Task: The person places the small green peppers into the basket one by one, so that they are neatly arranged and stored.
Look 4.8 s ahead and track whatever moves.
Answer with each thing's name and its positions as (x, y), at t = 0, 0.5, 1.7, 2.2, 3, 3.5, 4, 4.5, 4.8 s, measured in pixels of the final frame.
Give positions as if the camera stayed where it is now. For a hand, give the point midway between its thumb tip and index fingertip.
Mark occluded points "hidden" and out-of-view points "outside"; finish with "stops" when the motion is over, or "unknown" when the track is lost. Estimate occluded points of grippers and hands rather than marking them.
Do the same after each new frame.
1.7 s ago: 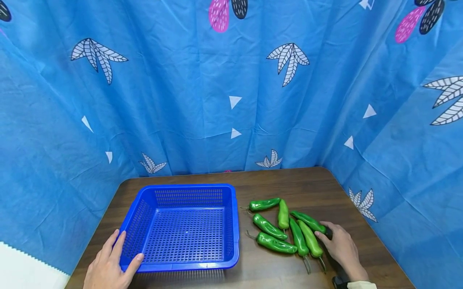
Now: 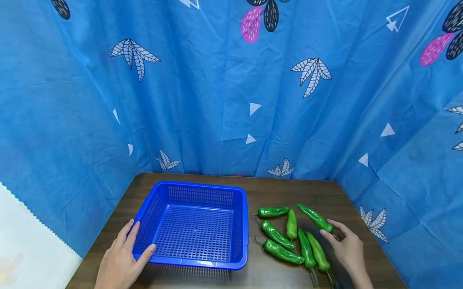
dark green pepper: (315, 218) (294, 206) (228, 192) (204, 186) (185, 190) (180, 200) (180, 205) (181, 208) (182, 209)
right hand: (327, 226) (304, 214) (238, 198) (213, 191) (193, 195) (188, 205) (188, 210) stops

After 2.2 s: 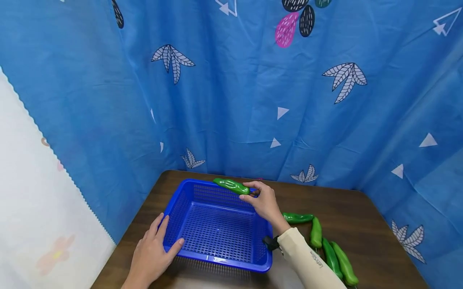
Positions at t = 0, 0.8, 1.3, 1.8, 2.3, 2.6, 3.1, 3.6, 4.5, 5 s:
dark green pepper: (232, 186) (214, 189) (208, 198) (207, 202) (208, 206) (208, 207) stops
right hand: (241, 192) (220, 194) (215, 203) (213, 208) (214, 210) (215, 211) (216, 213) (221, 211) (241, 192) (280, 192)

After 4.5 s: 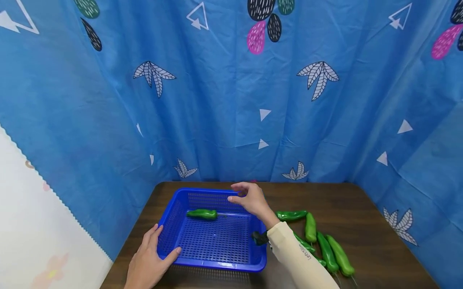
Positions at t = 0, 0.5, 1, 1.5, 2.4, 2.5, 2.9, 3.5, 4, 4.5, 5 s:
right hand: (229, 195) (266, 191) (298, 203) (339, 219) (352, 254) (350, 253) (346, 256) (342, 258) (344, 260) (344, 262) (348, 262)

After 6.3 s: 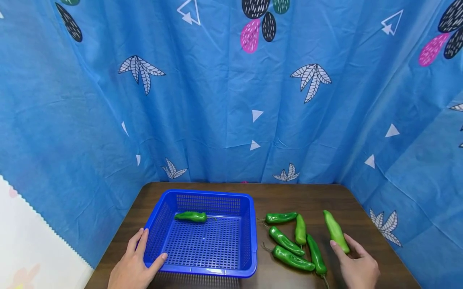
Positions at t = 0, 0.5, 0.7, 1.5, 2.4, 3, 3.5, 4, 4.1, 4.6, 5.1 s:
light green pepper: (336, 231) (326, 219) (318, 212) (284, 198) (242, 192) (220, 194) (207, 191) (195, 194) (193, 195) (189, 202) (186, 212)
right hand: (342, 240) (331, 226) (324, 220) (290, 205) (247, 199) (224, 200) (210, 197) (198, 200) (196, 202) (191, 208) (188, 216)

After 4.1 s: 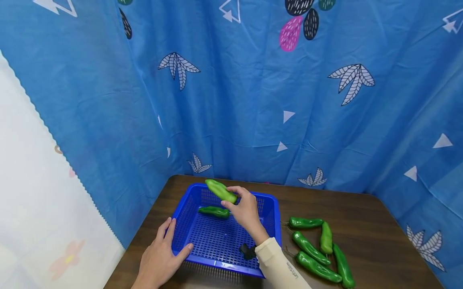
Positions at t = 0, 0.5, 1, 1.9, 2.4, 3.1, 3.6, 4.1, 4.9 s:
light green pepper: (221, 191) (215, 197) (211, 207) (212, 219) (212, 223) stops
right hand: (223, 198) (217, 203) (213, 211) (214, 223) (214, 227) (214, 228) (215, 227) (214, 225) (222, 213)

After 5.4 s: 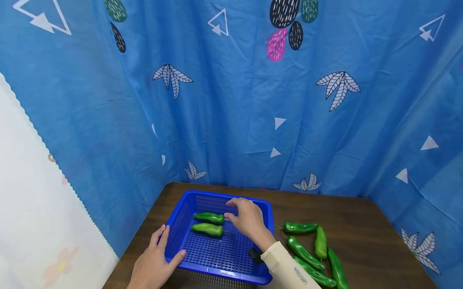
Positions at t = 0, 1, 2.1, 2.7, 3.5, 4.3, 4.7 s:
right hand: (224, 212) (251, 205) (287, 219) (301, 233) (332, 254) (340, 271) (340, 273)

